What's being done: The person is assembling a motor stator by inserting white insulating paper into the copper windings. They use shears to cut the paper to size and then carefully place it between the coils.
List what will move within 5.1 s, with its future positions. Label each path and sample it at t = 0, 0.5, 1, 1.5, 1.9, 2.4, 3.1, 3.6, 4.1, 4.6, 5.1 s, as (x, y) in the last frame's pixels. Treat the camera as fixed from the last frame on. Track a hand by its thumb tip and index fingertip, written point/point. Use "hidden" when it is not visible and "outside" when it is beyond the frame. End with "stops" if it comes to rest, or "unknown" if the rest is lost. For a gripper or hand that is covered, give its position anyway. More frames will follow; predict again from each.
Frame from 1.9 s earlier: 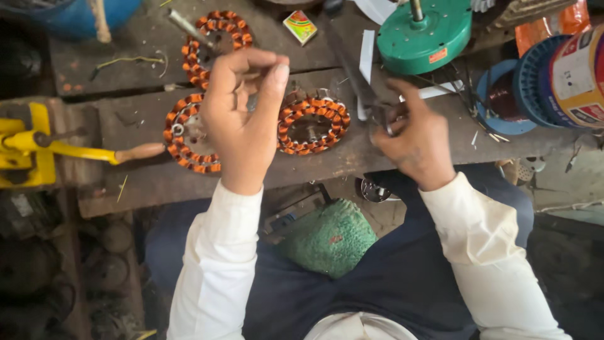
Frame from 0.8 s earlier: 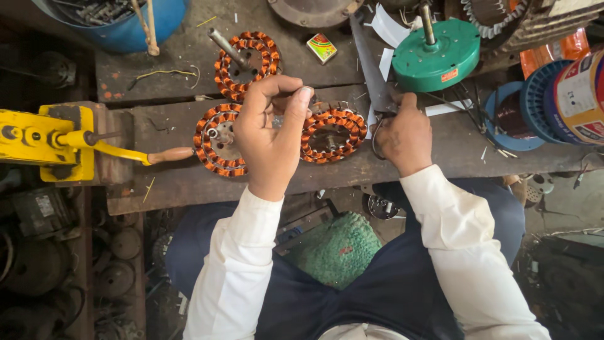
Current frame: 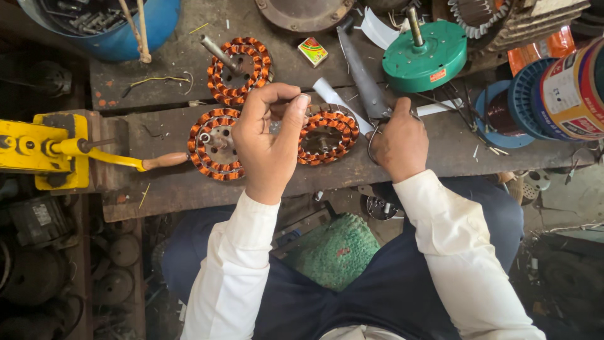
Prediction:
large metal shears: (372, 96) (411, 84) (372, 114) (357, 170) (365, 163) (373, 161) (377, 159) (367, 158) (366, 160) (370, 154) (359, 161)
long white paper strip: (340, 104) (383, 153) (289, 29) (392, 60) (428, 72) (435, 71) (372, 110) stops
small white paper piece: hidden hidden hidden hidden hidden hidden (344, 98) (344, 105) (342, 105) (323, 107) (332, 107)
left hand: (303, 101)/(293, 93) (355, 143)/(345, 119) (270, 90)/(263, 72) (313, 104)/(307, 90) (331, 110)/(327, 92) (346, 108)/(342, 91) (341, 103)/(343, 83) (340, 112)/(336, 98) (337, 113)/(334, 101) (327, 111)/(322, 87) (326, 113)/(322, 96)
right hand: (371, 132)/(398, 110) (373, 128)/(393, 101) (370, 179)/(363, 132) (359, 233)/(350, 182) (360, 226)/(354, 178) (364, 220)/(361, 173) (370, 219)/(364, 176) (358, 218)/(355, 170) (357, 216)/(354, 172) (356, 215)/(353, 166) (355, 221)/(348, 169)

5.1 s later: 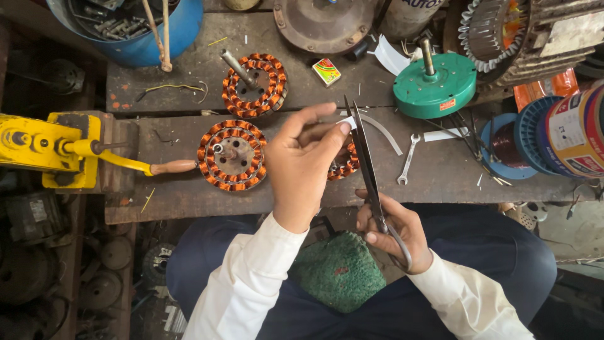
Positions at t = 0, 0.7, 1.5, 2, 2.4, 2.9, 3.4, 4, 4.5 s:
large metal shears: (369, 178) (366, 184) (391, 150) (360, 114) stops
small white paper piece: (347, 124) (345, 131) (304, 122) (336, 129) (356, 148) (347, 161) (342, 168) (350, 159) (344, 167)
left hand: (341, 129)/(338, 113) (339, 134)/(337, 122) (305, 125)/(306, 109) (330, 133)/(327, 126) (346, 149)/(345, 136) (343, 162)/(346, 154) (335, 163)/(331, 161) (342, 166)/(335, 145) (338, 167)/(341, 158)
right hand: (360, 235)/(356, 184) (357, 235)/(354, 191) (400, 179)/(418, 156) (377, 131)/(381, 111) (358, 157)/(363, 141) (359, 166)/(358, 157) (352, 169)/(351, 166) (359, 161)/(356, 149) (352, 172)/(352, 164)

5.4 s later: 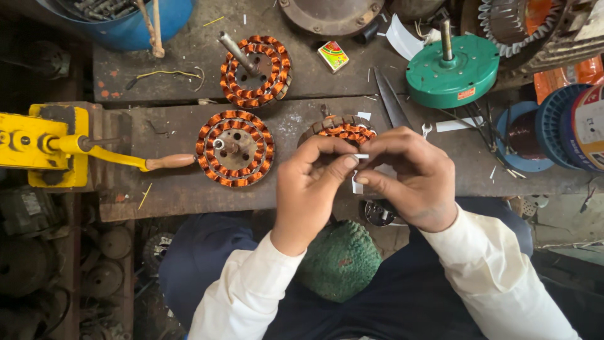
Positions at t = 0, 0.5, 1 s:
small white paper piece: (361, 156) (377, 129) (351, 130)
left hand: (353, 160)/(352, 149) (346, 150)/(331, 124) (341, 143)/(333, 130)
right hand: (365, 171)/(373, 152) (386, 132)/(390, 125) (362, 140)/(358, 132)

